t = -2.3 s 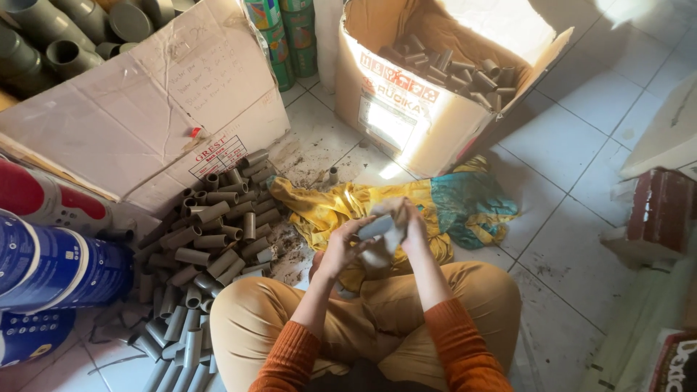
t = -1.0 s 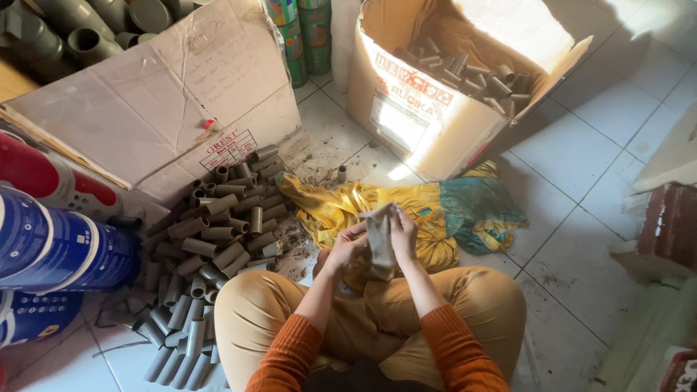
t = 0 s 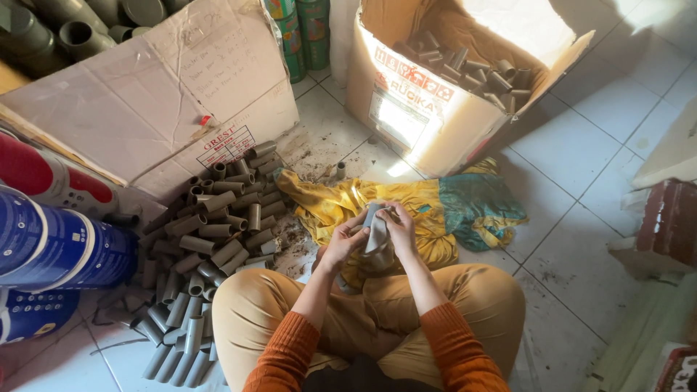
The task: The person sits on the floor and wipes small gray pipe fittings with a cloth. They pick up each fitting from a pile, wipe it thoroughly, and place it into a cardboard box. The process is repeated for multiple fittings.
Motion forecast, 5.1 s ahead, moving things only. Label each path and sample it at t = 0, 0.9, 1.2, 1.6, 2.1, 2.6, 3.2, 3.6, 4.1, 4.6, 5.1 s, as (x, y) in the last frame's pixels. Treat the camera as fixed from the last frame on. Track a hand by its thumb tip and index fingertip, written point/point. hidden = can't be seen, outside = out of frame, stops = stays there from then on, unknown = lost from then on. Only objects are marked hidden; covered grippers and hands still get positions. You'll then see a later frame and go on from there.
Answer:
gray-beige wiping rag: (378, 237) (401, 223) (377, 227) (373, 232) (369, 227) (402, 216) (370, 221) (378, 216) (399, 222) (376, 231) (378, 230)
left hand: (374, 228)/(368, 208) (359, 223)/(367, 210) (368, 226)/(370, 207) (372, 236)/(373, 229) (370, 238)/(371, 228) (372, 231)/(369, 214) (372, 231)/(368, 223) (379, 235)/(369, 217) (373, 232)/(362, 212) (371, 237)/(362, 212) (370, 236)/(362, 212)
right hand: (373, 214)/(378, 204) (425, 195)/(406, 186) (375, 210)/(380, 197) (379, 207)/(382, 204) (366, 219)/(379, 204) (387, 205)/(391, 200) (365, 219)/(374, 209) (370, 213)/(377, 210) (400, 200)/(397, 201) (373, 227)/(380, 205) (379, 224)/(378, 209)

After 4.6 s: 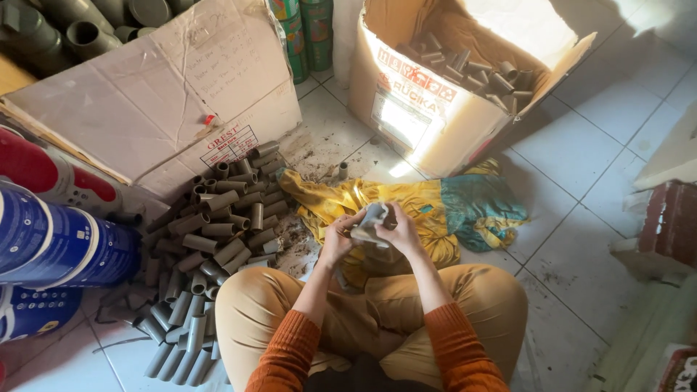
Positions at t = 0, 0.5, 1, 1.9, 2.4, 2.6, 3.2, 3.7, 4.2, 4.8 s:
gray-beige wiping rag: (378, 231) (380, 230) (386, 232) (377, 231) (378, 226) (384, 238) (368, 247) (380, 250) (370, 233) (417, 237)
small gray pipe fitting: (370, 217) (365, 223) (367, 222) (360, 225) (369, 224) (374, 229) (357, 221) (369, 228) (362, 225) (364, 216)
left hand: (373, 236)/(364, 211) (371, 236)/(364, 212) (369, 237)/(366, 215) (365, 239)/(363, 213) (372, 236)/(359, 208) (379, 241)/(367, 220) (363, 223)/(361, 222) (372, 234)/(364, 217) (368, 231)/(364, 218) (352, 216)/(357, 212)
right hand: (374, 226)/(381, 205) (380, 224)/(380, 209) (383, 216)/(384, 210) (372, 220)/(375, 210) (365, 213)/(372, 205) (374, 203)/(380, 204) (359, 229)/(358, 225) (379, 213)/(378, 220) (364, 225)/(362, 221) (370, 224)/(374, 210)

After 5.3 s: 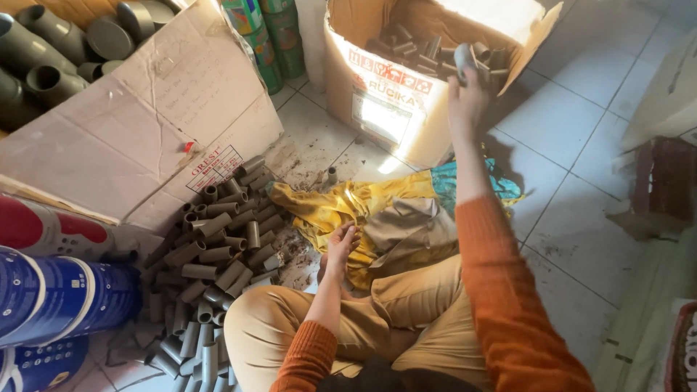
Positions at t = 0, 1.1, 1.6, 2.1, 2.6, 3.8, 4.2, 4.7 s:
gray-beige wiping rag: (409, 231) (460, 191) (444, 205) (402, 219) (399, 220) (400, 218) (386, 229) (401, 223)
small gray pipe fitting: hidden (383, 237) (376, 222) (386, 235) (370, 232) (380, 235) (370, 228) (358, 220)
left hand: (352, 226)/(353, 222) (367, 242)/(364, 233) (378, 232)/(369, 226) (381, 240)/(380, 232) (366, 226)/(370, 232) (384, 237)/(385, 230) (364, 227)/(364, 232) (355, 223)/(346, 217)
right hand: (454, 79)/(458, 76) (490, 165)/(498, 150) (446, 186)/(448, 184) (392, 201)/(391, 202) (366, 227)/(369, 220) (380, 205)/(379, 212) (363, 231)/(369, 222) (405, 195)/(403, 197)

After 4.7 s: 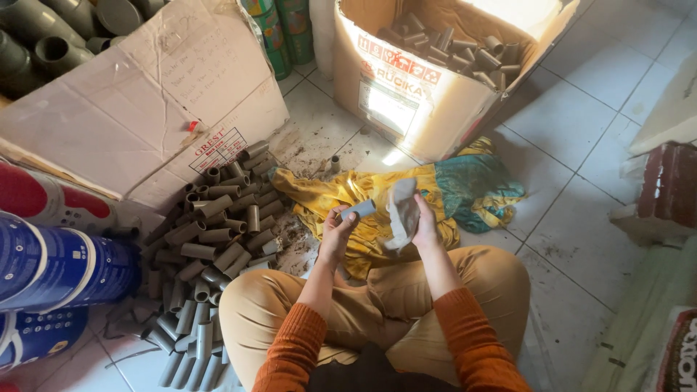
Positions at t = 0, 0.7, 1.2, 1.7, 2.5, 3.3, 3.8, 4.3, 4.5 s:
gray-beige wiping rag: (401, 215) (396, 227) (388, 215) (390, 219) (392, 218) (394, 219) (387, 217) stops
small gray pipe fitting: (358, 210) (359, 211) (357, 211) (347, 220) (327, 209) (348, 213) (340, 214) (359, 213) (409, 127)
left hand: (355, 213)/(347, 207) (349, 209)/(349, 205) (346, 210)/(346, 206) (339, 209)/(334, 200) (339, 210)/(326, 207) (347, 211)/(341, 198) (337, 208)/(325, 210) (356, 208)/(347, 200) (337, 206)/(332, 200)
right hand: (407, 188)/(405, 190) (370, 213)/(378, 206) (399, 191)/(397, 192) (366, 253)/(359, 237) (369, 228)/(368, 218) (360, 238)/(359, 233) (388, 227)/(396, 215) (368, 206)/(369, 199) (432, 127)/(428, 122)

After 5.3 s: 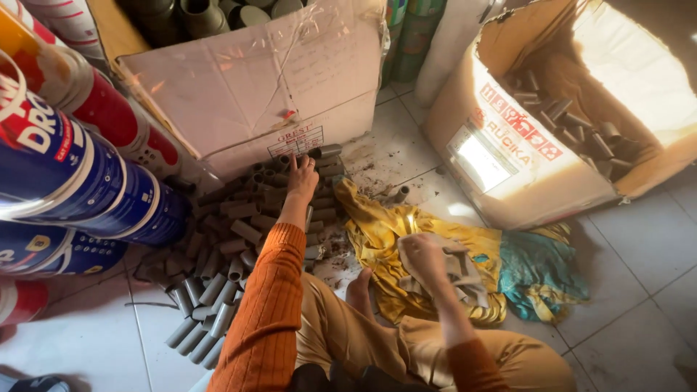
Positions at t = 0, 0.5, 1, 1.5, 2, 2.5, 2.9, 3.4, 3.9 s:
small gray pipe fitting: hidden (325, 173) (353, 219) (368, 213) (373, 213) (366, 219) (355, 223) (352, 228) (349, 212)
left hand: (307, 182)/(310, 180) (319, 170)/(312, 170) (359, 218)/(356, 216) (356, 213)/(346, 213) (375, 227)/(354, 208) (365, 222)/(356, 213) (355, 209)/(343, 208) (357, 217)/(337, 213) (351, 223)/(352, 204)
right hand: (404, 249)/(405, 242) (368, 220)/(369, 213) (361, 222)/(361, 220) (400, 207)/(400, 207) (393, 211)/(388, 206) (392, 216)/(391, 215) (370, 233)/(377, 221) (359, 246)/(364, 234) (366, 229)/(376, 210)

